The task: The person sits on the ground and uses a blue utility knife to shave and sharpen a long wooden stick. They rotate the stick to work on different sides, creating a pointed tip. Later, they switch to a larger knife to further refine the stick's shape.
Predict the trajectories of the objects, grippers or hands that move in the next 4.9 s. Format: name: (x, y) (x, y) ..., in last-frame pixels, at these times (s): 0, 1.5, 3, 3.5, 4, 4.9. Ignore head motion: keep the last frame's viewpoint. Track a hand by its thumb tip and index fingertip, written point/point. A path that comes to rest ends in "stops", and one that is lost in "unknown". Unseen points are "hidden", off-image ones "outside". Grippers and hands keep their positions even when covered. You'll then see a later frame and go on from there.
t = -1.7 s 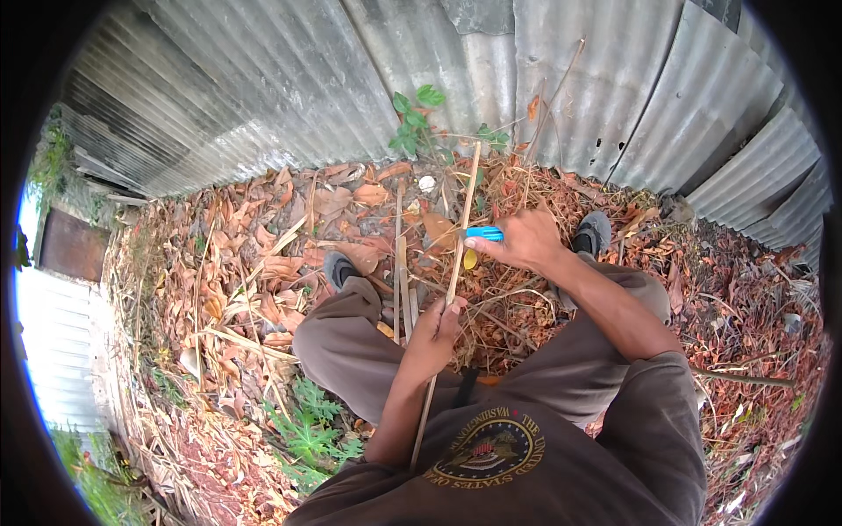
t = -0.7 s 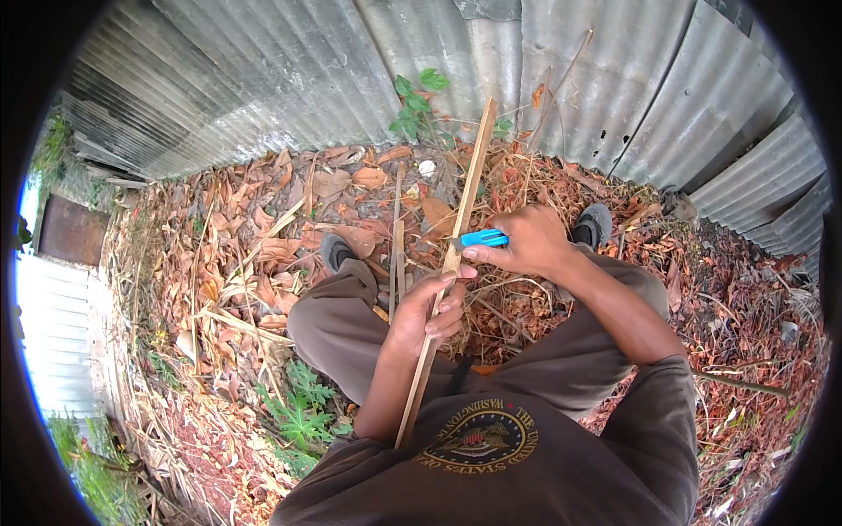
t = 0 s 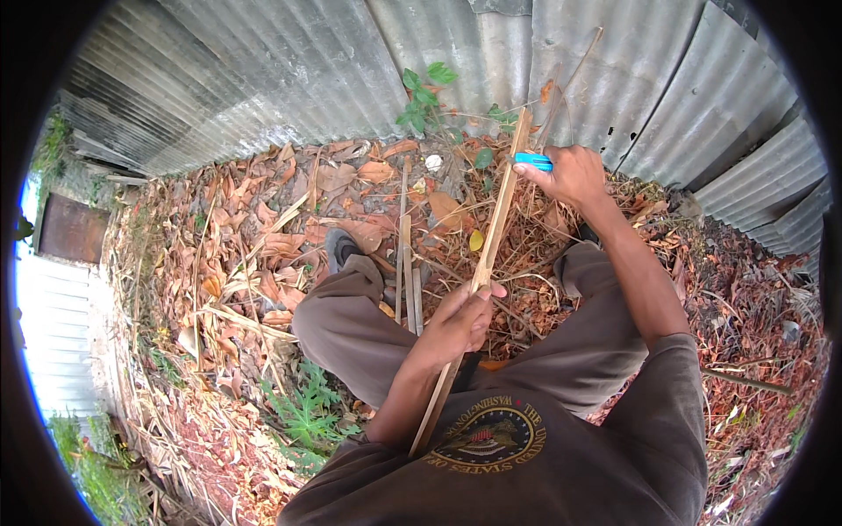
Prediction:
long flat wooden stick: (483, 274) (513, 323) (453, 232) (455, 221) (484, 224) (435, 206)
blue utility knife: (533, 162) (588, 107) (494, 189) (498, 141) (543, 120) (611, 100)
left hand: (484, 294)/(501, 299) (506, 358)/(524, 360) (463, 208)/(481, 226) (463, 193)/(484, 207) (491, 221)/(503, 236) (437, 191)/(461, 203)
right hand: (514, 174)/(552, 177) (590, 106)/(605, 149) (475, 202)/(516, 196) (477, 149)/(515, 149) (521, 118)/(555, 130) (615, 96)/(622, 138)

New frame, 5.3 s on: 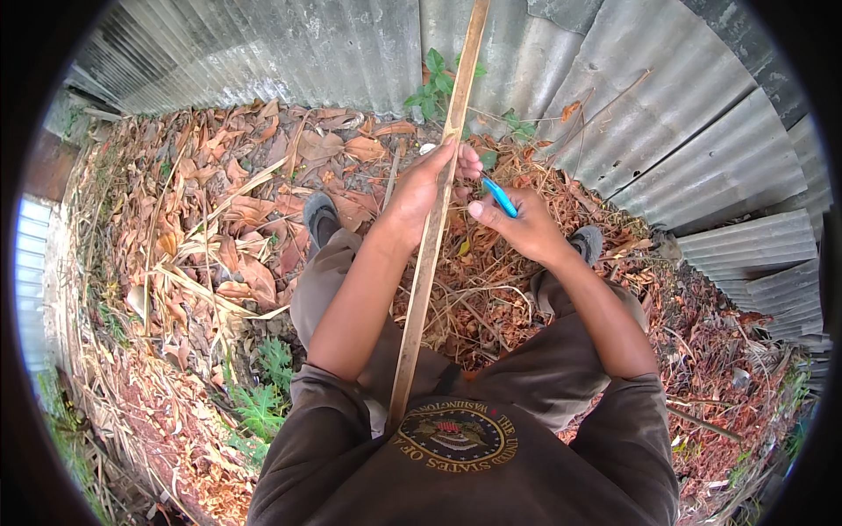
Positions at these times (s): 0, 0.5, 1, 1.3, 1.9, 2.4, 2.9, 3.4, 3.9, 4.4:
long flat wooden stick: (438, 204) (497, 219) (576, 189) (586, 156) (517, 129) (497, 201) (491, 242) (506, 245) (513, 254) (529, 293)
blue utility knife: (500, 197) (586, 150) (681, 154) (608, 149) (508, 234) (472, 341) (469, 364) (484, 362) (509, 331) (660, 221)
left hand: (449, 140)/(470, 154) (489, 171)/(515, 208) (498, 262)/(494, 279) (492, 272)/(488, 265) (482, 269)/(481, 252) (451, 356)/(444, 339) (441, 379)/(442, 364) (450, 392)/(451, 382) (445, 408)/(447, 396) (414, 438)/(427, 428)
right hand: (471, 209)/(479, 221) (544, 139)/(550, 160) (659, 131)/(652, 146) (597, 157)/(594, 160) (484, 255)/(532, 228) (453, 355)/(489, 328) (455, 365)/(494, 342) (467, 363)/(503, 336) (487, 330)/(525, 314) (638, 181)/(634, 215)

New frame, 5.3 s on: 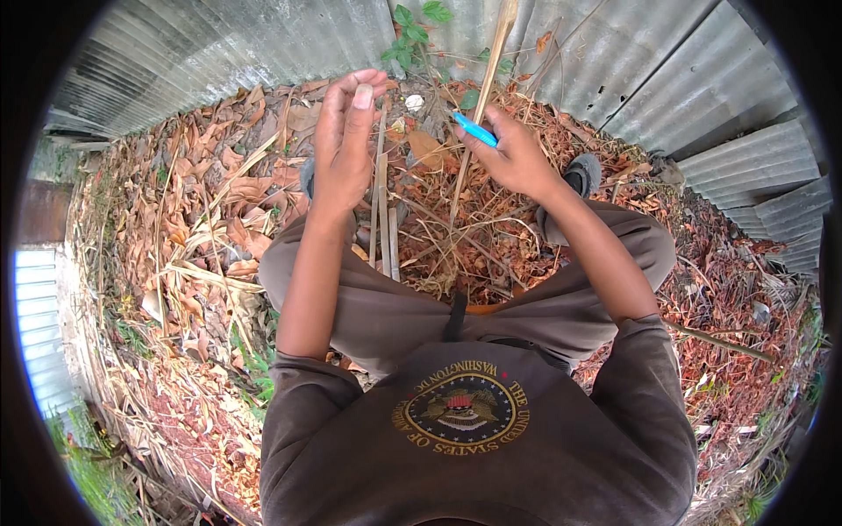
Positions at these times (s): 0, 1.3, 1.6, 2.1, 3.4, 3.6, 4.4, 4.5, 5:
long flat wooden stick: (479, 112) (320, 108) (430, 75) (521, 146) (504, 85) (480, 74) (469, 115) (483, 122) (494, 121)
blue utility knife: (476, 130) (465, 268) (472, 264) stops
large knife with wooden handle: hidden (263, 233) (263, 233) (263, 233) (257, 204) (206, 147) outside outside (441, 139)
left hand: (364, 87)/(372, 71) (308, 72)/(328, 77) (399, 67)/(397, 65) (228, 204)/(247, 185) (273, 223)/(272, 231) (234, 177)/(219, 165) (473, 47)/(450, 61) (494, 58)/(468, 65) (510, 55)/(481, 30)
right hand: (462, 135)/(476, 130) (463, 255)/(473, 240) (436, 182)/(461, 147) (497, 135)/(491, 133) (467, 138)/(481, 132) (463, 143)/(481, 131) (454, 232)/(489, 173) (441, 232)/(479, 170) (439, 245)/(457, 210)

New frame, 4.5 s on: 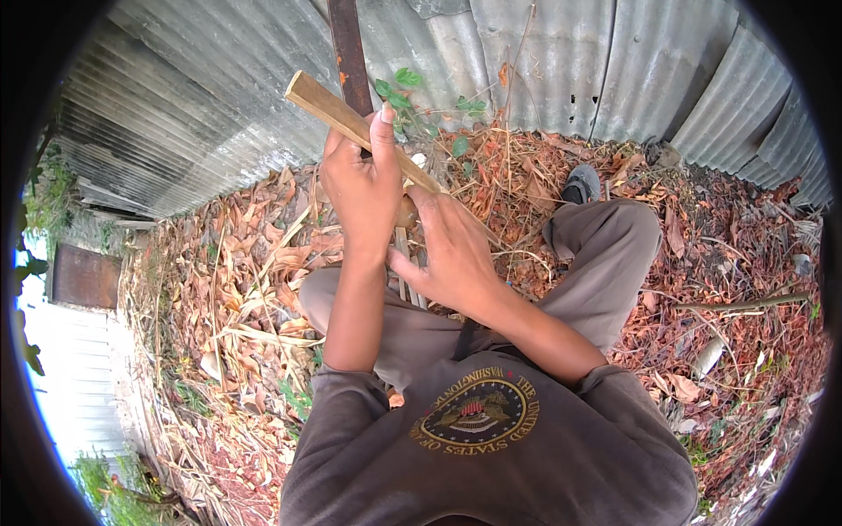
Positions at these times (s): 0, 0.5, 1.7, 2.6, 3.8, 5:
long flat wooden stick: (401, 160) (402, 157) (346, 171) (295, 157) (323, 179) (337, 192)
large knife with wooden handle: (354, 79) (393, 181) (503, 230) (469, 197) (401, 216) (342, 204)
left hand: (387, 117)/(384, 125) (390, 112)/(378, 101) (222, 118)/(256, 118) (155, 125)/(205, 119) (215, 175)/(252, 186) (220, 208)/(254, 218)
right hand: (404, 247)/(418, 195) (416, 263)/(429, 234) (524, 277)/(519, 282) (500, 263)/(491, 267) (406, 251)/(409, 228) (388, 253)/(392, 232)

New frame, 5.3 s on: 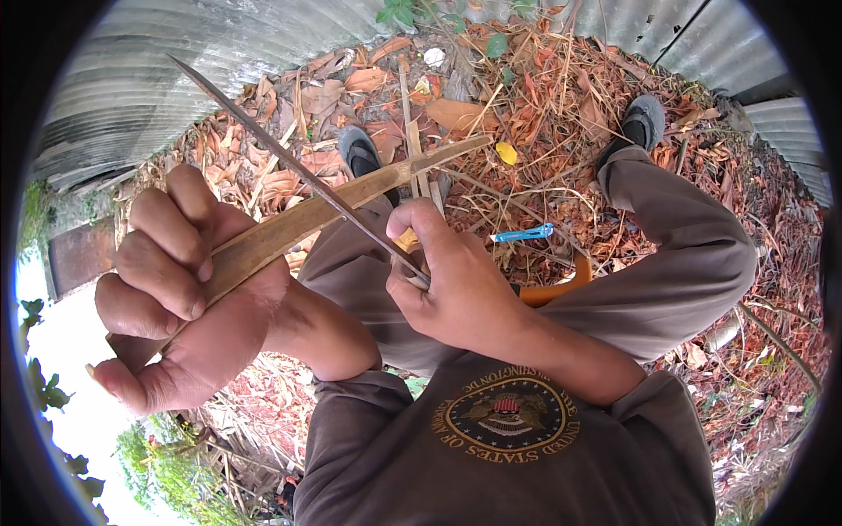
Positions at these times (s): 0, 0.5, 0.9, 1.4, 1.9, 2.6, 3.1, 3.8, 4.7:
long flat wooden stick: (316, 213) (302, 219) (314, 232) (312, 213) (296, 204) (262, 187) (263, 159) (290, 157) (251, 160)
large knife with wooden handle: (320, 188) (387, 165) (412, 176) (343, 164) (510, 186) (426, 147) (498, 127) (435, 153) (423, 188)
left hand: (110, 379)/(172, 333) (106, 351)/(169, 313) (125, 393)/(188, 345) (103, 390)/(171, 329) (86, 316)/(161, 290) (51, 226)/(94, 260) (67, 147)/(85, 210) unknown
right hand: (406, 265)/(410, 225) (416, 239)/(423, 204) (432, 235)/(443, 208) (410, 244)/(415, 222) (524, 246)/(529, 229) (460, 284)/(467, 285) (444, 269)/(450, 267) (432, 286)/(441, 271) (428, 273)/(434, 265)

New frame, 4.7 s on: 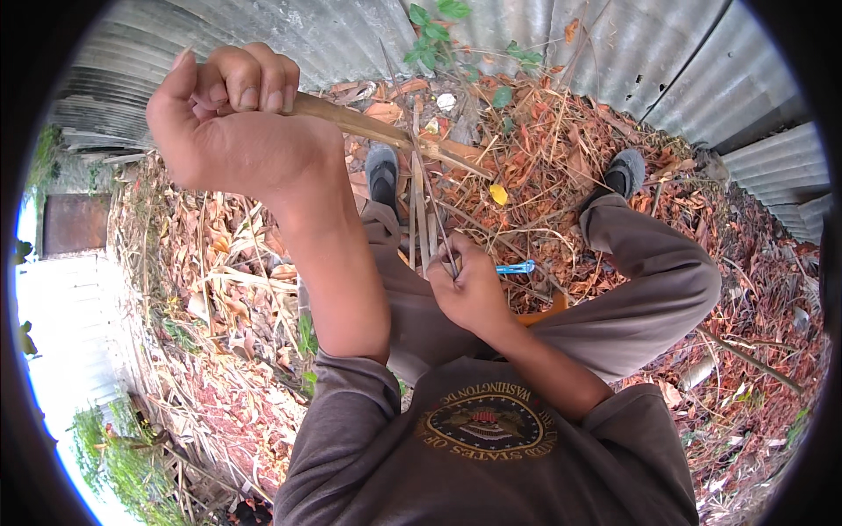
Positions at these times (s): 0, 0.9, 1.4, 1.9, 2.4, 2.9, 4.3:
long flat wooden stick: (353, 121) (321, 159) (329, 156) (322, 149) (316, 142) (328, 169) (347, 184)
large knife with wooden handle: (432, 197) (477, 141) (515, 117) (461, 213) (476, 185) (441, 182) (386, 168)
left hand: (168, 74)/(207, 105) (187, 84)/(250, 130) (183, 103)/(237, 115) (217, 74)/(263, 94) (195, 94)/(238, 117) (165, 159)/(206, 179) (159, 241)/(205, 234)
right hand: (427, 266)/(432, 263) (463, 247)/(469, 249) (456, 245)/(461, 234) (464, 256)/(465, 233) (476, 273)/(476, 256) (451, 260)/(452, 234) (402, 250)/(406, 230)

